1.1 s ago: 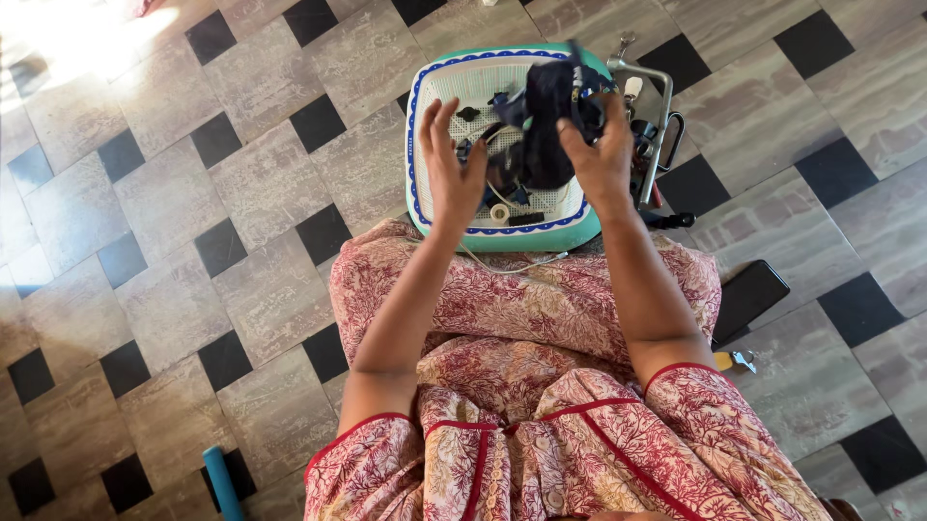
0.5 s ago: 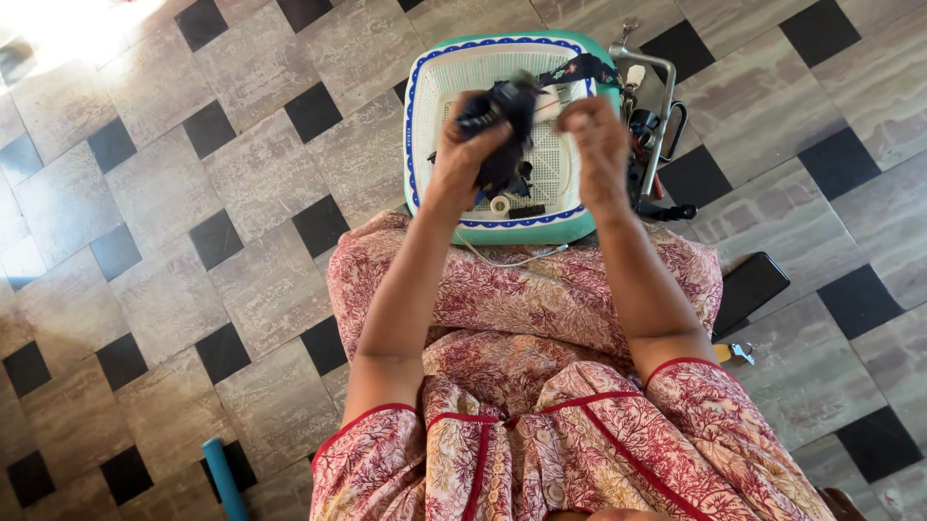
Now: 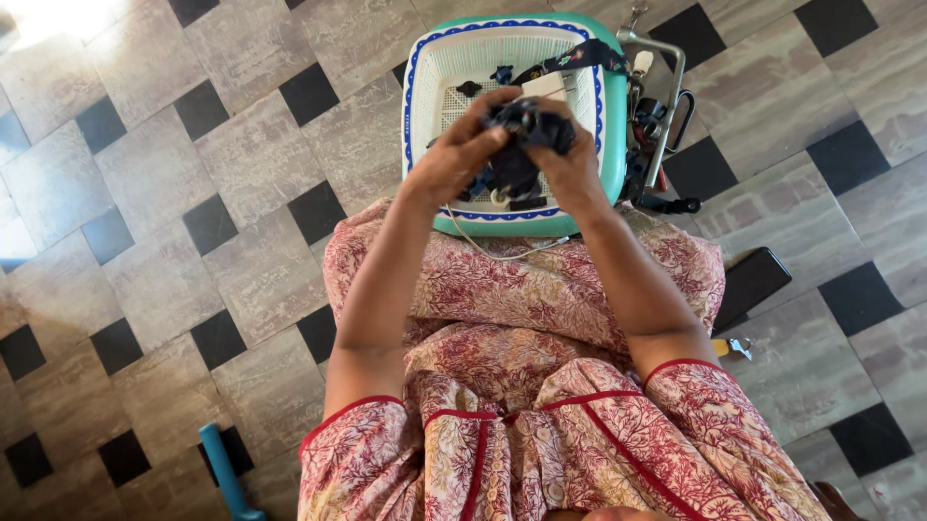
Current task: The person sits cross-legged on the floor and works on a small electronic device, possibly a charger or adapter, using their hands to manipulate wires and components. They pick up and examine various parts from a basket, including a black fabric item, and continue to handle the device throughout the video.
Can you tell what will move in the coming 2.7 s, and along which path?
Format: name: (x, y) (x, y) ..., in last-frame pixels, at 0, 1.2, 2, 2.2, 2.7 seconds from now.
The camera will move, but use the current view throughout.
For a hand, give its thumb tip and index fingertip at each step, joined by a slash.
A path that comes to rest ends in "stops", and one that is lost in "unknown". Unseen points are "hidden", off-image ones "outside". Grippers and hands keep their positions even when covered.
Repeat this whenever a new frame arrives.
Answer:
dark navy cloth: (521, 142) (556, 122) (534, 150) (556, 134) (638, 108)
small round blue and black part: hidden (499, 120) (516, 134) (506, 113) (636, 66)
left hand: (503, 136)/(517, 101) (501, 126)/(500, 119) (513, 134)/(523, 137) (499, 119)/(502, 117) (527, 155)/(529, 146)
right hand: (523, 145)/(529, 112) (557, 113)/(564, 88) (529, 143)/(532, 110) (535, 121)/(546, 96) (621, 102)/(638, 78)

